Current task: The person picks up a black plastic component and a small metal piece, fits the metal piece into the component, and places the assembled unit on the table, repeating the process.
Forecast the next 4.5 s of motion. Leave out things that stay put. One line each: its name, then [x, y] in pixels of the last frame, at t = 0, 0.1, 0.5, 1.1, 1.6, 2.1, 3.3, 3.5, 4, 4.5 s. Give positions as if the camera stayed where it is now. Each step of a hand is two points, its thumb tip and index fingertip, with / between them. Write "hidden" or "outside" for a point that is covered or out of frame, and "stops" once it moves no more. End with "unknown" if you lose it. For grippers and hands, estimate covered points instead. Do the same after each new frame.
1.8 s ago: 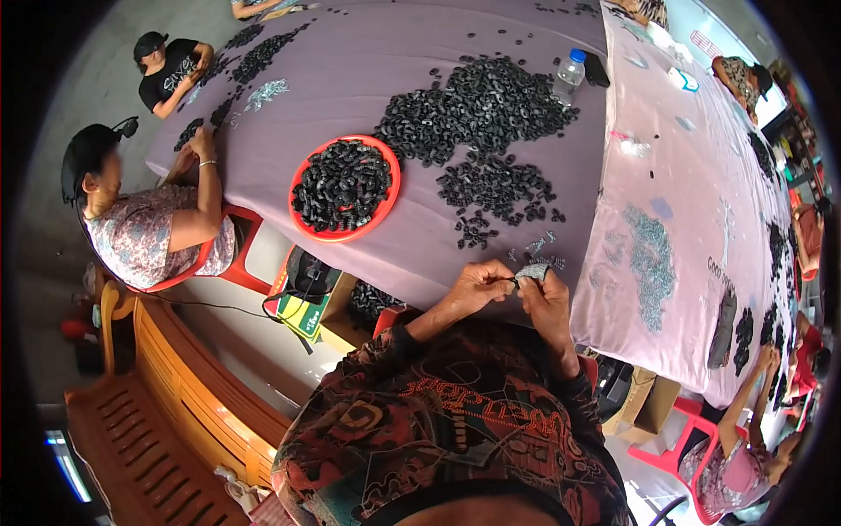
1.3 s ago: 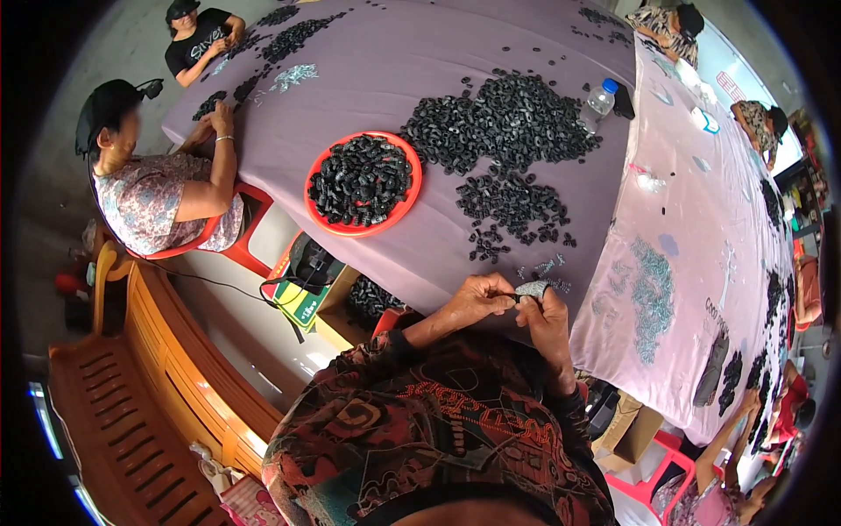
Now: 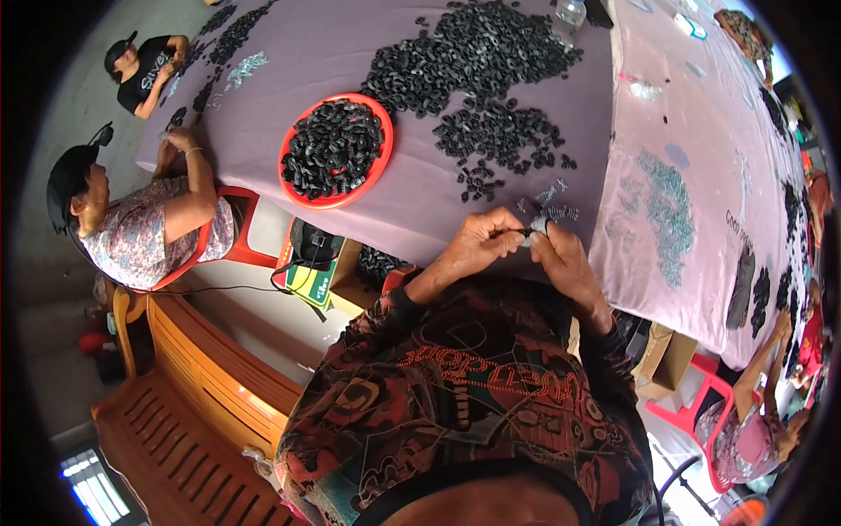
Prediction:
right hand: [535, 237]/[541, 243] [537, 236]/[543, 242] [538, 231]/[546, 239] [547, 228]/[540, 218] [549, 230]/[549, 221] [539, 238]/[537, 237] [528, 240]/[530, 238] [525, 237]/[527, 232] [516, 243]/[528, 235] [521, 244]/[527, 237]

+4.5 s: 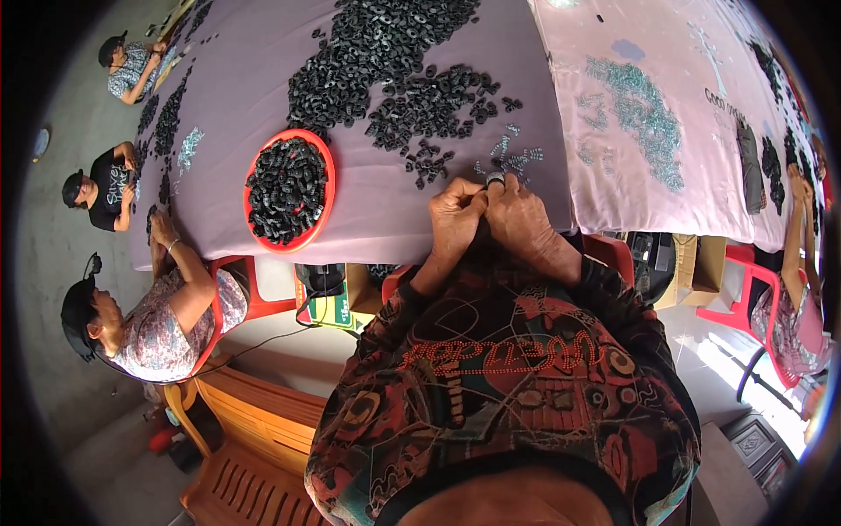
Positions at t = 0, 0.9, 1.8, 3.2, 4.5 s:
left hand: [485, 193]/[483, 195] [476, 191]/[477, 173] [486, 201]/[477, 181] [320, 191]/[302, 183] [463, 128]/[454, 102]
right hand: [497, 205]/[500, 196] [510, 149]/[510, 145] [530, 131]/[536, 130] [557, 135]/[560, 139] [558, 133]/[555, 127]

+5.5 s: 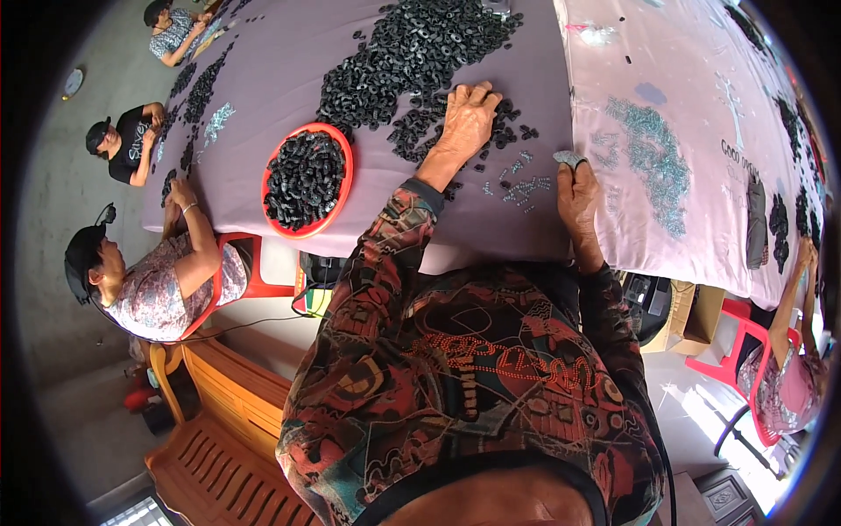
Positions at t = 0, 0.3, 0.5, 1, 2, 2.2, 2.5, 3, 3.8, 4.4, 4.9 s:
black plastic component: hidden hidden hidden [466, 154] [493, 210] [495, 213] [498, 217] [499, 221] [496, 212] [483, 211] [494, 223]
left hand: [489, 111]/[496, 97] [487, 115]/[488, 106] [485, 110]/[479, 105] [463, 154]/[466, 146] [493, 219]/[490, 213] [495, 220]/[494, 215] [497, 224]/[496, 219] [498, 225]/[498, 220] [496, 220]/[496, 214] [489, 216]/[484, 210] [497, 230]/[489, 225]
right hand: [565, 168]/[568, 169] [565, 167]/[567, 169] [564, 167]/[568, 170] [567, 166]/[568, 167] [504, 202]/[503, 189] [505, 204]/[506, 192] [503, 206]/[505, 197] [504, 209]/[506, 199] [507, 205]/[509, 196] [508, 206]/[511, 196] [501, 211]/[503, 201]

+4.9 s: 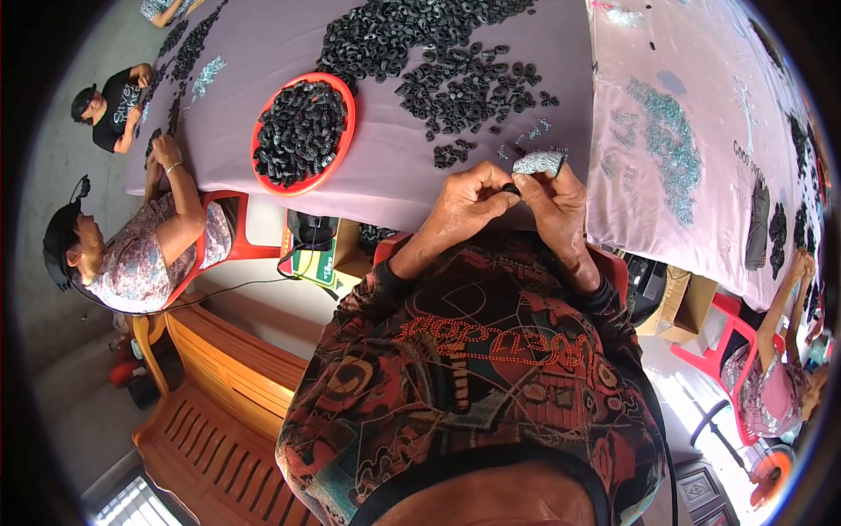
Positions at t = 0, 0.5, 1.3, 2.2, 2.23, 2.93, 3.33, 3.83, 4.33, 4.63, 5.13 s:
black plastic component: [510, 189] [507, 189] [492, 174] [489, 174] [489, 174] [488, 169] [495, 172] [504, 183] stops
small black insert piece: hidden hidden hidden hidden hidden [548, 117] [533, 156] [539, 184] [525, 171] [518, 180] [514, 184]
left hand: [511, 197]/[503, 192] [513, 197]/[502, 191] [494, 183]/[488, 180] [490, 179]/[481, 175] [490, 179]/[482, 175] [489, 176]/[482, 173] [496, 181]/[496, 170] [505, 191]/[501, 183] [505, 192]/[503, 180] [507, 194]/[505, 185] [507, 197]/[504, 192]
right hand: [519, 178]/[522, 168] [514, 180]/[517, 174] [536, 166]/[535, 163] [549, 108]/[552, 101] [548, 108]/[551, 100] [552, 115]/[555, 113] [540, 156]/[531, 148] [546, 185]/[534, 170] [529, 173]/[528, 162] [525, 178]/[524, 170] [521, 184]/[521, 177]

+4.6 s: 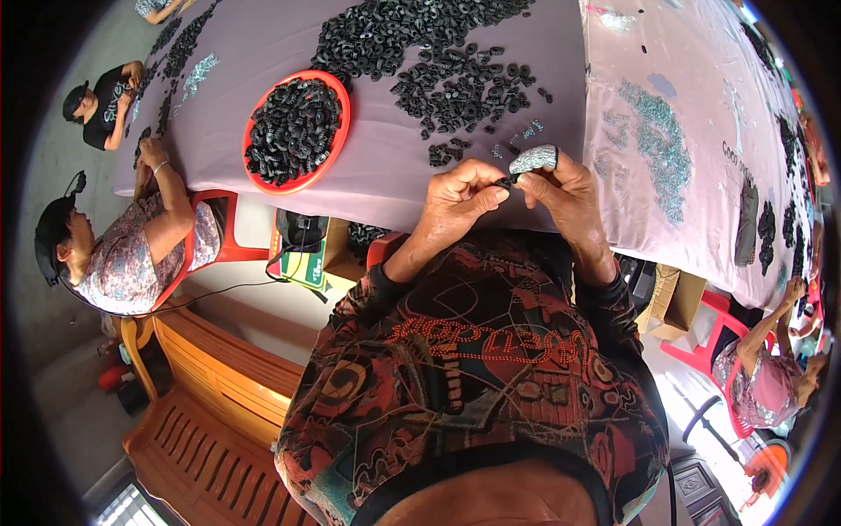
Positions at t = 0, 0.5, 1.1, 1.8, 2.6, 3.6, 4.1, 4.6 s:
black plastic component: [503, 183] [503, 186] [501, 190] [497, 188] [494, 185] [484, 188] [492, 184] [523, 186]
left hand: [503, 192]/[501, 183] [502, 195]/[499, 190] [500, 198]/[496, 194] [493, 195]/[488, 193] [494, 191]/[489, 188] [481, 192]/[482, 193] [492, 189]/[493, 192] [522, 190]/[524, 189]
right hand: [521, 176]/[520, 168] [516, 182]/[516, 175] [512, 188]/[528, 193] [507, 193]/[520, 192] [511, 192]/[517, 189] [487, 209]/[497, 199] [502, 197]/[507, 190] [540, 186]/[533, 187]

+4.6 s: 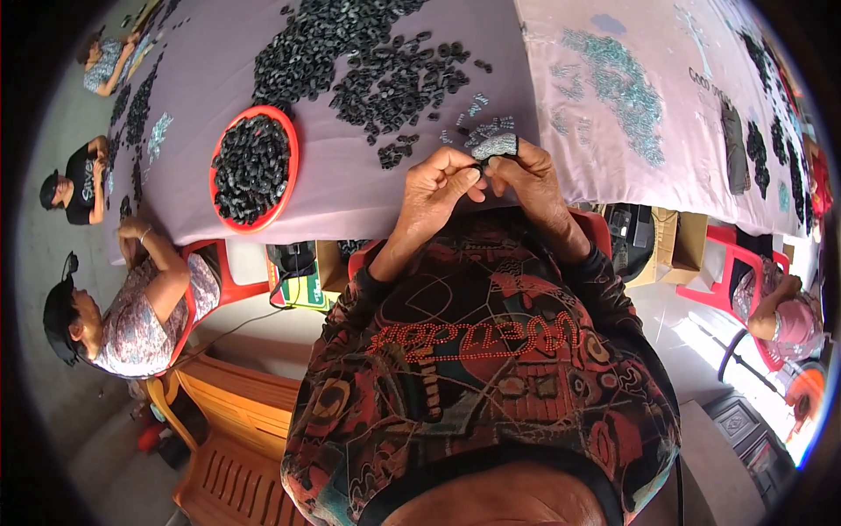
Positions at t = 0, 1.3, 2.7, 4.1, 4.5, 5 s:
black plastic component: [477, 166] [509, 180] [494, 181] hidden hidden [511, 180]
left hand: [475, 170]/[478, 169] [503, 186]/[504, 180] [497, 185]/[494, 185] [495, 183]/[493, 183] [496, 182]/[494, 182] [508, 191]/[511, 190]
right hand: [496, 161]/[488, 164] [524, 181]/[529, 182] [496, 199]/[508, 190] [495, 196]/[506, 186] [498, 196]/[506, 191] [503, 196]/[524, 194]

